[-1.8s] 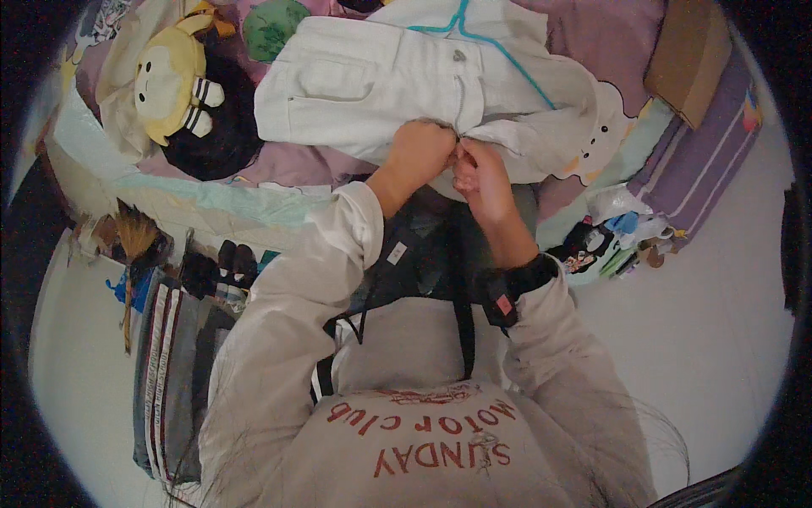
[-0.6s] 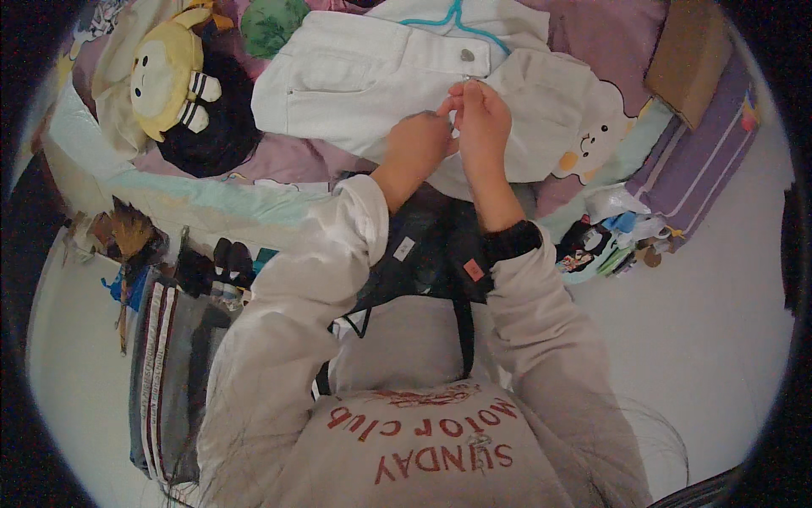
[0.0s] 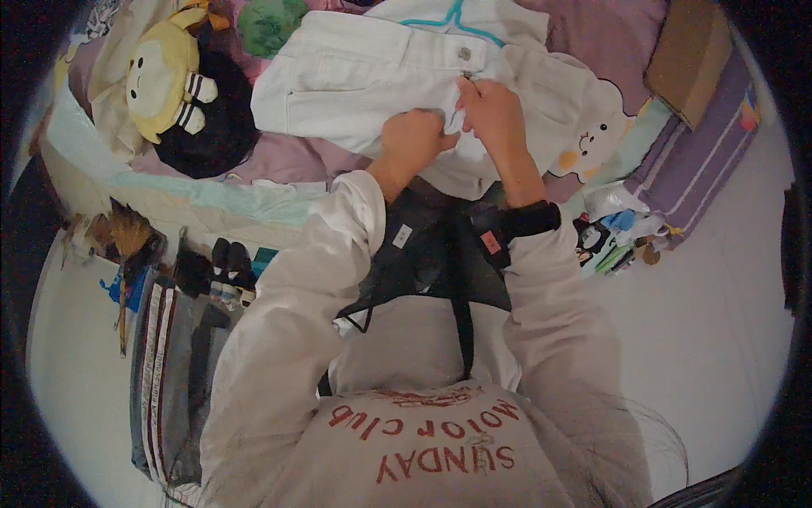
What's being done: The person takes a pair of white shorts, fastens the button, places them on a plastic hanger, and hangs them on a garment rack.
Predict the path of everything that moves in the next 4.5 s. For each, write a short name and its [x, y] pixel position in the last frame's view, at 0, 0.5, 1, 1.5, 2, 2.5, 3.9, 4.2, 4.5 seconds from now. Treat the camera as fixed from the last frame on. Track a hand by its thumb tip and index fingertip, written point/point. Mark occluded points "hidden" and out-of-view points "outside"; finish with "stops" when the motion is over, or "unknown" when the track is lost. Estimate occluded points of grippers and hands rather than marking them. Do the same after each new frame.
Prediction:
left hand: [448, 139]/[429, 136] [464, 128]/[445, 121] [445, 66]/[446, 41] [448, 60]/[450, 56] [451, 62]/[449, 50] [447, 55]/[445, 40] [444, 66]/[437, 57] stops
right hand: [460, 80]/[466, 105] [522, 77]/[527, 63] [487, 70]/[490, 60] [464, 73]/[464, 63] [458, 55]/[467, 48] [459, 54]/[462, 44] [466, 70]/[463, 59] [472, 92]/[466, 82] [456, 113]/[455, 101]

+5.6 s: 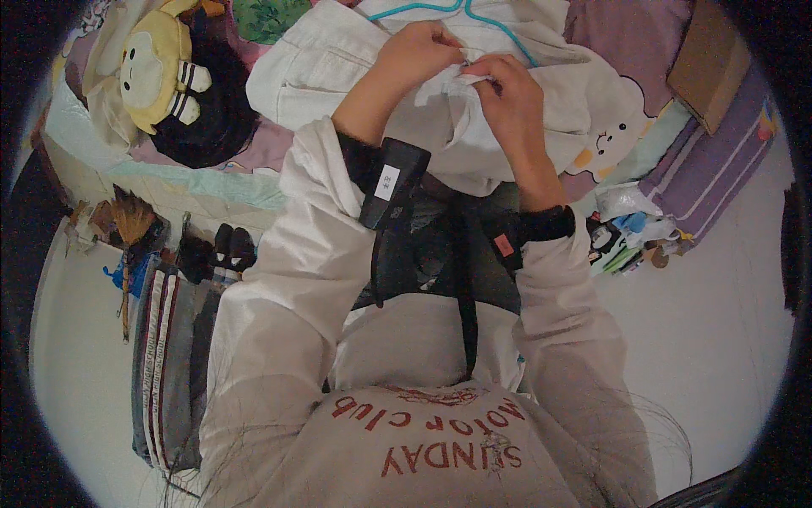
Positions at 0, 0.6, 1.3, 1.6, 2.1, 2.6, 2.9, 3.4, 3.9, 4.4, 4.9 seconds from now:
left hand: [462, 55]/[453, 48] [465, 58]/[461, 51] [467, 62]/[459, 54] [466, 75]/[467, 61] [459, 68]/[458, 50] [456, 69]/[456, 50] [469, 79]/[459, 52] [461, 75]/[459, 50] [458, 75]/[461, 51] [468, 82]/[466, 53] [474, 79]/[471, 46]
right hand: [478, 79]/[468, 71] [482, 74]/[478, 62] [472, 71]/[475, 56] [471, 72]/[474, 56] [468, 74]/[467, 52] stops

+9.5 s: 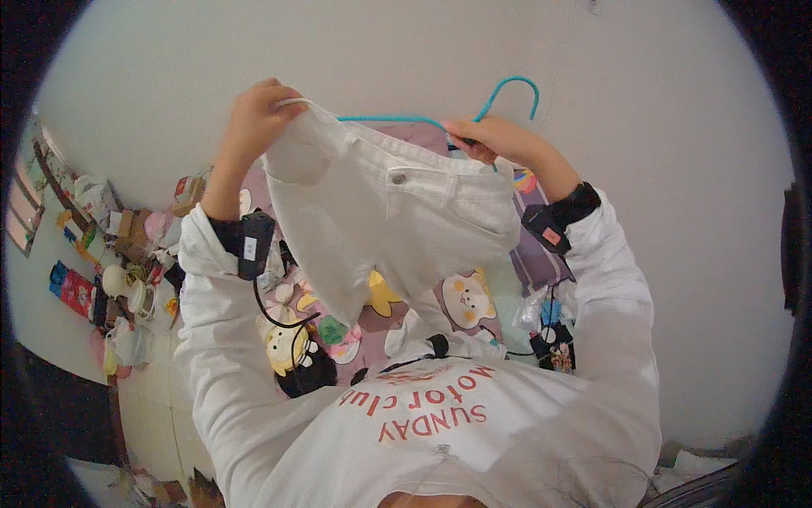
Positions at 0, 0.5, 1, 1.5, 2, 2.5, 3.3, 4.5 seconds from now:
white denim shorts: [387, 229] [398, 238] [410, 227] [390, 202] [388, 207] [408, 214] [408, 234] [412, 231]
teal plastic hanger: [450, 130] [441, 155] [428, 128] [378, 75] [377, 89] [396, 98] [441, 138] [463, 146]
left hand: [304, 106]/[301, 100] [326, 129]/[324, 120] [334, 148]/[321, 144] [300, 126]/[287, 125] [299, 136]/[286, 136] [291, 153]/[284, 148] [306, 179]/[310, 182] [330, 172]/[319, 159]
right hand: [452, 127]/[476, 152] [432, 148]/[458, 165] [502, 129]/[500, 115] [516, 139]/[513, 133] [496, 149]/[503, 126] [512, 125]/[522, 126] [475, 173]/[488, 167] [453, 133]/[469, 150]

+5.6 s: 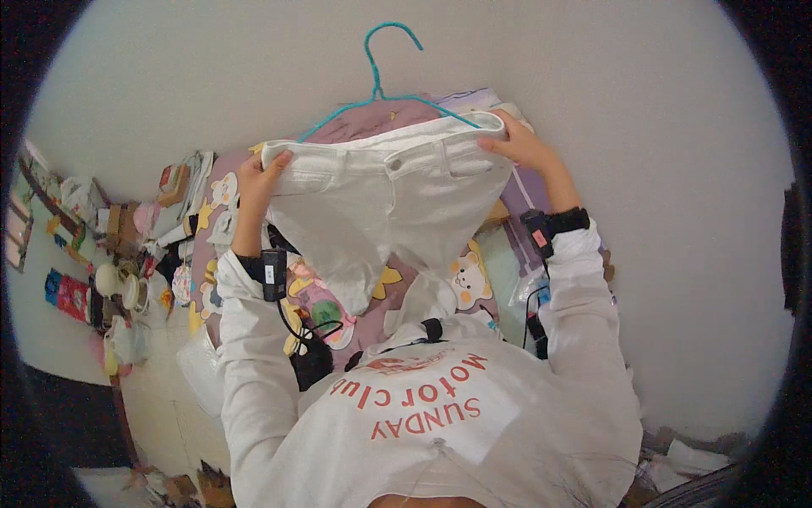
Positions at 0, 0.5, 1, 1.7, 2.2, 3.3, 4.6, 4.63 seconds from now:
white denim shorts: [387, 216] [373, 235] [437, 283] [461, 333] [446, 427] hidden outside outside
teal plastic hanger: [381, 103] [371, 150] [467, 230] [479, 295] [472, 396] hidden hidden hidden
left hand: [288, 153]/[286, 157] [295, 199]/[294, 206] [389, 226]/[383, 228] [407, 279]/[403, 275] [386, 352]/[385, 337] unknown
right hand: [480, 144]/[483, 121] [465, 183]/[477, 163] [513, 294]/[527, 283] [516, 366]/[527, 353] [519, 468]/[519, 463] unknown

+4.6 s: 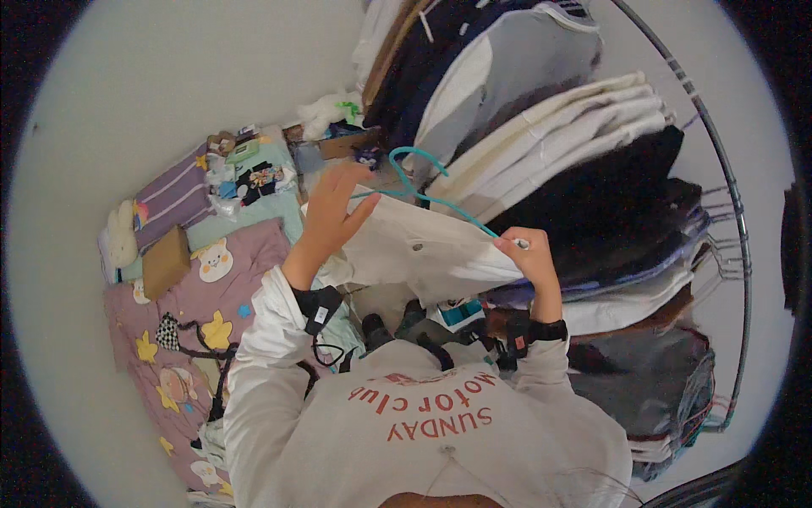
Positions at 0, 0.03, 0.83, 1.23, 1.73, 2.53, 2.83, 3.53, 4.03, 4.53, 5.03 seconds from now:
white denim shorts: [419, 254] [424, 259] [524, 359] [542, 382] [559, 373] [645, 396] [637, 386] [639, 406] [643, 397] [647, 399] [627, 379]
teal plastic hanger: [416, 198] [423, 202] [522, 335] [550, 363] [568, 359] [717, 371] [714, 362] [717, 384] [719, 377] [719, 383] [708, 355]
left hand: [375, 189]/[368, 173] [379, 197]/[374, 180] [475, 332]/[462, 323] [510, 375]/[502, 367] [531, 397]/[540, 379] [550, 387]/[563, 377] [542, 380]/[548, 369] [533, 391]/[535, 381] [515, 384]/[516, 374] [520, 385]/[523, 376] [542, 384]/[545, 378]
right hand: [494, 243]/[498, 244] [495, 248]/[499, 249] [560, 371]/[561, 368] [568, 386]/[577, 377] [542, 365]/[540, 359] [713, 374]/[709, 367] [707, 368]/[704, 362] [675, 405]/[688, 402] [686, 411]/[686, 412] [687, 400]/[695, 400] [705, 353]/[701, 341]

